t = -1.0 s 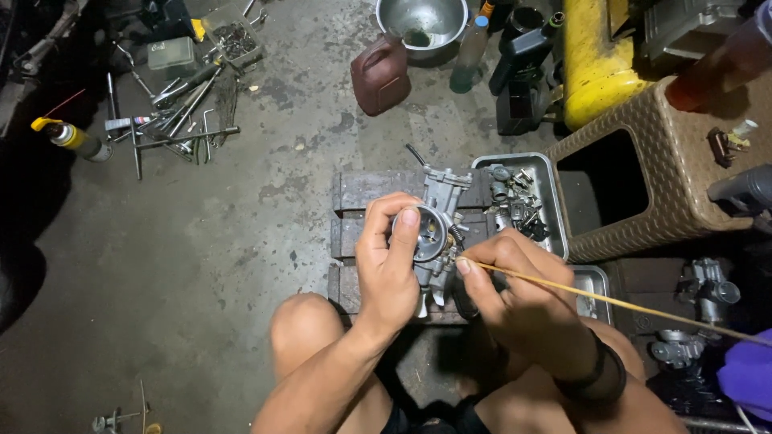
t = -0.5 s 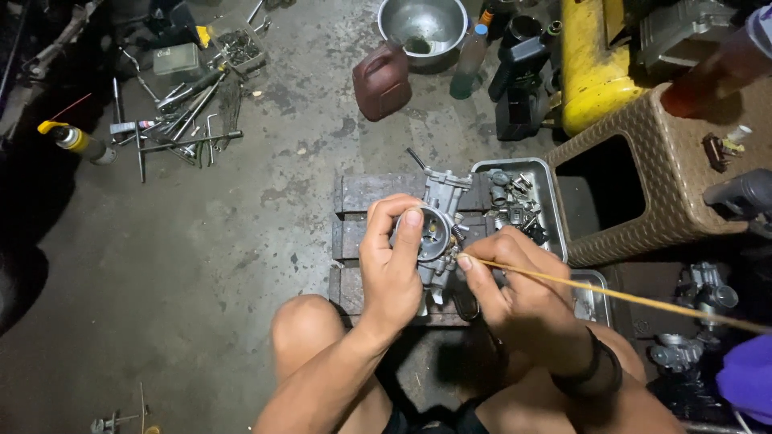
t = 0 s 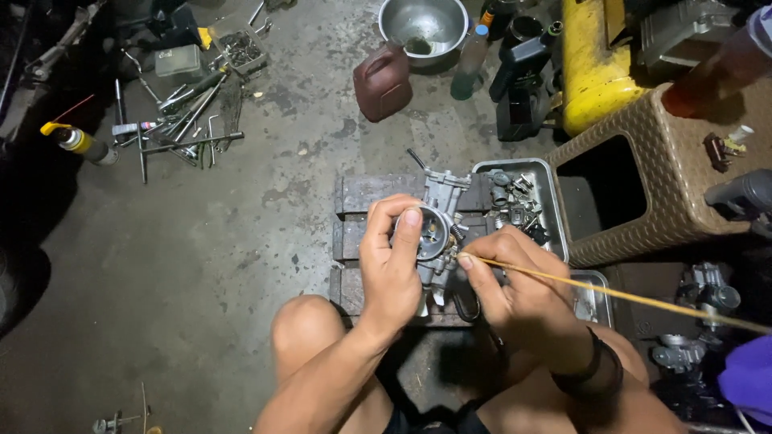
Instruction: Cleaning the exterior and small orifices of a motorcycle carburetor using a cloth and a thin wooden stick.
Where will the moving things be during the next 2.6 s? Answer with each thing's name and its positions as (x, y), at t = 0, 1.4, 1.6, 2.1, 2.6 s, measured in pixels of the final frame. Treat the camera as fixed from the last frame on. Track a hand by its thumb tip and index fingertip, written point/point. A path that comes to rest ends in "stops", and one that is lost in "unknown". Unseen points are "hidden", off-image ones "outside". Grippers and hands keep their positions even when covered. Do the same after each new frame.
silver motorcycle carburetor: (437, 230) (427, 231) (422, 232) (412, 233) (406, 232)
thin wooden stick: (618, 294) (612, 244) (615, 244) (608, 299) (632, 246)
left hand: (411, 212)/(422, 210) (401, 232)/(414, 220) (392, 233)/(406, 221) (379, 263)/(392, 241) (365, 257)/(381, 239)
right hand: (466, 250)/(462, 261) (466, 262)/(466, 273) (474, 263)/(472, 273) (467, 277)/(463, 280) (523, 243)/(513, 245)

